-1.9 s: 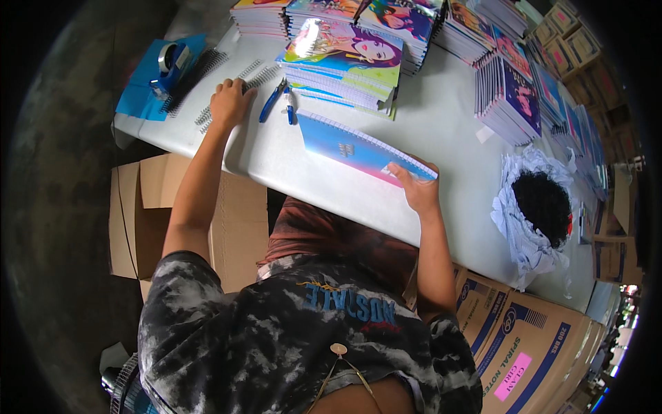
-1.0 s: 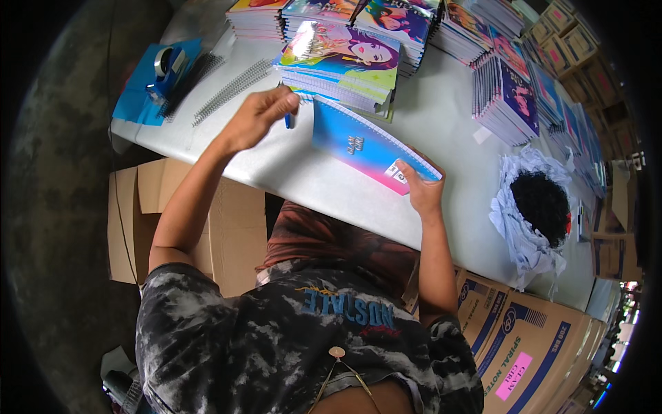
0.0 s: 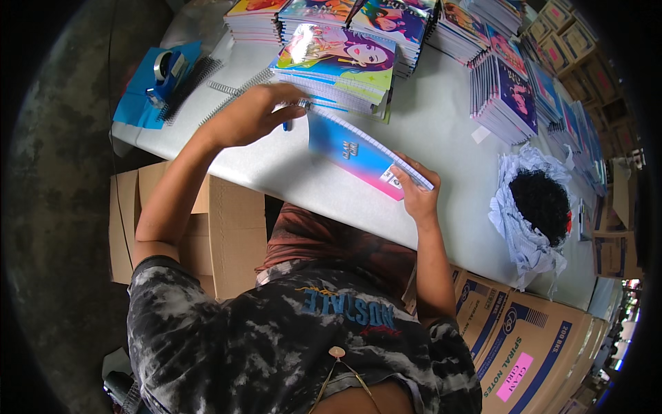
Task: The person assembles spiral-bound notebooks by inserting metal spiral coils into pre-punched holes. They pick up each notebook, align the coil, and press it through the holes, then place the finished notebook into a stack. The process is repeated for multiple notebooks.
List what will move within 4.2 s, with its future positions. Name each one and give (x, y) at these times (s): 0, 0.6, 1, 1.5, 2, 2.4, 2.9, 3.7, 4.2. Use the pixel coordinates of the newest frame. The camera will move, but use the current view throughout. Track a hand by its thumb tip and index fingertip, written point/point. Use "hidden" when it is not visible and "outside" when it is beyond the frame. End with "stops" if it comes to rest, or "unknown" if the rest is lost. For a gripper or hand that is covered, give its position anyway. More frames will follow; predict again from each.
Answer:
Glam Girl notebook: (364, 152) (358, 162) (344, 176) (342, 179) (345, 176) (345, 176) (341, 184) (339, 177) (341, 178)
metal spiral coil: (253, 96) (271, 97) (254, 99) (261, 116) (260, 101) (284, 118) (294, 133) (306, 137) (297, 132)
left hand: (304, 114)/(308, 92) (310, 127)/(318, 90) (309, 138)/(253, 78) (302, 168)/(252, 105) (320, 185)/(296, 125) (327, 153)/(304, 89) (329, 217)/(323, 156) (345, 224)/(345, 164) (354, 231)/(364, 169)
right hand: (394, 168)/(392, 153) (389, 180)/(385, 162) (376, 192)/(368, 174) (374, 196)/(366, 178) (369, 187)/(368, 171) (372, 188)/(367, 170) (367, 195)/(360, 176) (362, 191)/(359, 171) (352, 189)/(353, 163)

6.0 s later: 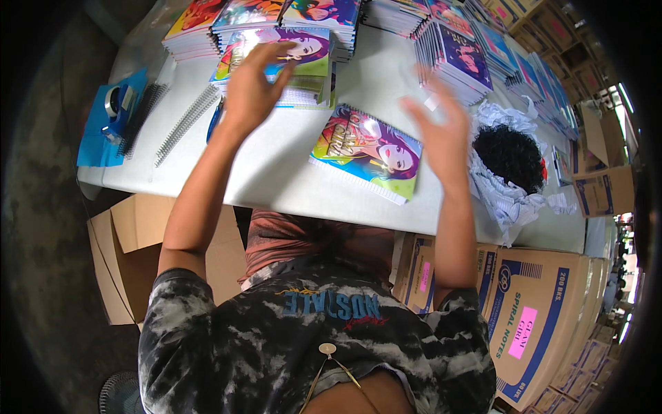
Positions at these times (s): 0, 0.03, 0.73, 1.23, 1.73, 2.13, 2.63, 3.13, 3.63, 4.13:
Glam Girl notebook: (281, 54) (281, 54) (281, 54) (281, 54) (283, 54) (332, 144) (302, 155) (307, 148) (321, 145) (320, 149)
metal spiral coil: hidden hidden hidden hidden hidden hidden hidden (168, 129) (213, 139) (193, 116)
left hand: (302, 67)/(302, 47) (288, 64)/(288, 45) unknown
right hand: (415, 111)/(428, 82) (440, 111)/(459, 78) unknown

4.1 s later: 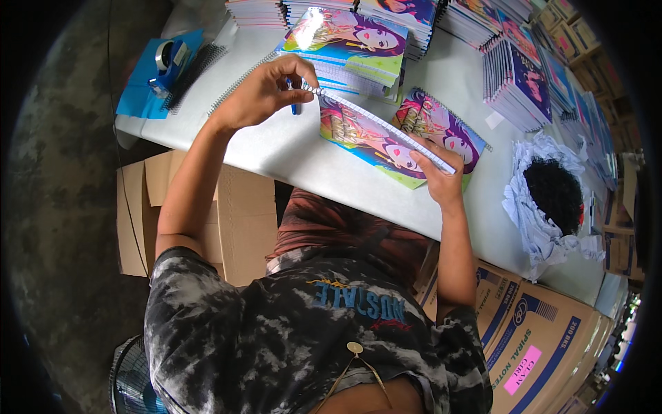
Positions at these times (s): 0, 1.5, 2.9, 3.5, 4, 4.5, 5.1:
Glam Girl notebook: (379, 142) (351, 168) (344, 146) (387, 113) (394, 168) (463, 82) (436, 145)
metal spiral coil: (253, 83) (275, 109) (321, 120) (390, 114) (428, 134) (472, 146) (419, 173)
left hand: (315, 84)/(316, 88) (326, 197)/(309, 131) (356, 227)/(367, 158) (405, 204)/(395, 118) (395, 118)/(402, 111) (402, 62)/(376, 21) (391, 163)/(385, 127)
right hand: (412, 154)/(409, 135) (381, 177)/(372, 160) (354, 173)/(354, 141) (378, 183)/(396, 119) (407, 135)/(420, 126) (500, 131)/(518, 129) (442, 190)/(474, 180)

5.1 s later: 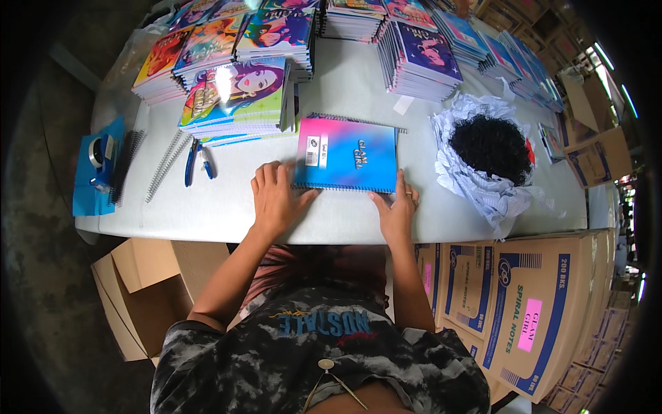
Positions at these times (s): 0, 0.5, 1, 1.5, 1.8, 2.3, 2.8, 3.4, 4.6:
Glam Girl notebook: (348, 155) (359, 147) (349, 151) stops
Glam Girl notebook: (235, 95) (232, 92) (304, 182) (285, 183) (291, 173) (290, 173) (285, 177) (284, 185) (266, 219)
metal spiral coil: (341, 188) (347, 174) hidden hidden hidden hidden hidden (346, 175) (346, 175)
metal spiral coil: (169, 166) (169, 166) (169, 166) (163, 173) (180, 200) (189, 193) (180, 210) (176, 179) (180, 195)
left hand: (310, 190)/(292, 159) (277, 125)/(272, 94) (254, 196)/(240, 160) (174, 145)/(171, 143) (196, 158)/(204, 145) (212, 151)/(219, 167) (205, 141)/(204, 167) (221, 171)/(218, 144) (271, 249)/(239, 205)
right hand: (372, 195)/(401, 172) (388, 187)/(424, 168) (344, 176)/(338, 159) (318, 183)/(314, 167) (326, 174)/(322, 156) (326, 176)/(322, 157) (325, 179)/(316, 165) (321, 188)/(310, 175) (300, 212)/(280, 202)

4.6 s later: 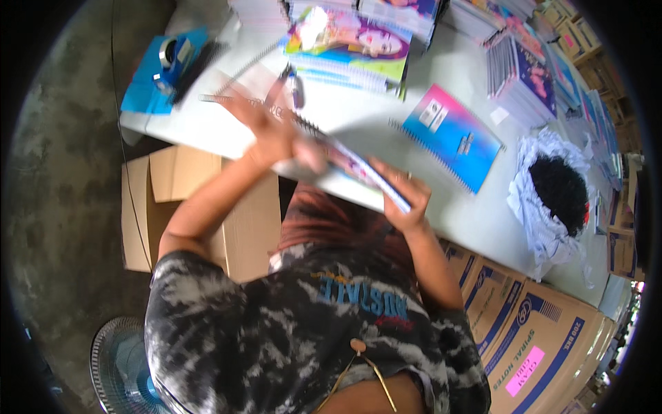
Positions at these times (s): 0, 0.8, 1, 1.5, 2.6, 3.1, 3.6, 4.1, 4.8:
Glam Girl notebook: (354, 166) (356, 155) (359, 152) (337, 120) (461, 142) (457, 133) stops
Glam Girl notebook: (349, 39) (349, 39) (349, 39) (349, 39) (349, 39) (349, 39) (384, 171) (401, 143) (401, 140)
metal spiral coil: (271, 109) (303, 109) (317, 106) (332, 102) (482, 110) (472, 111) stops
metal spiral coil: (251, 64) (251, 64) (251, 64) (251, 64) (251, 64) (251, 64) (251, 64) (265, 92) (300, 120)
left hand: (341, 199)/(329, 142) (357, 223)/(370, 172) (355, 234)/(373, 182) (390, 209)/(403, 143) (438, 107)/(426, 69) (414, 133)/(412, 104) (354, 172)/(370, 164) (279, 68)/(291, 57) (350, 119)/(350, 89)
right hand: (388, 173)/(376, 154) (376, 169)/(371, 146) (373, 171)/(371, 144) (366, 166)/(373, 135) (478, 141)/(503, 125) (458, 180)/(482, 165) (431, 155)/(425, 143) (435, 161)/(440, 143) (430, 158)/(434, 140)

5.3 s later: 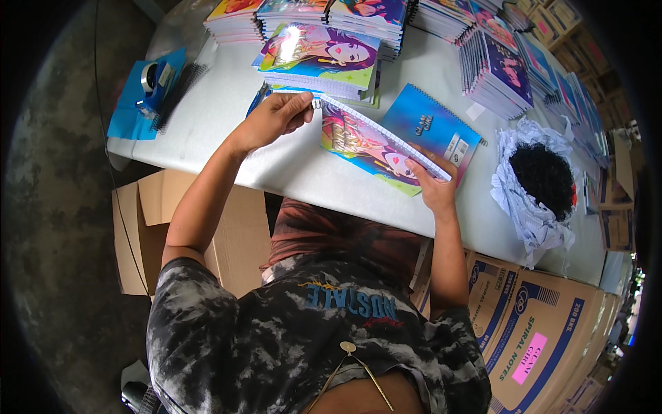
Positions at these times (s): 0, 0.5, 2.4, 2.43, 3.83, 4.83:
Glam Girl notebook: (379, 148) (377, 148) (351, 173) (353, 173) (330, 151) (387, 165)
metal spiral coil: (271, 119) (266, 133) (309, 127) (309, 129) (330, 133) (438, 159)
left hand: (312, 93)/(305, 121) (314, 88)/(308, 109) (329, 203)/(314, 134) (330, 215)/(322, 148) (359, 229)/(360, 178) (373, 119)/(372, 113)
right hand: (408, 163)/(409, 145) (410, 165)/(408, 148) (376, 185)/(371, 168) (377, 184)/(374, 167) (344, 182)/(347, 148) (391, 139)/(401, 129)

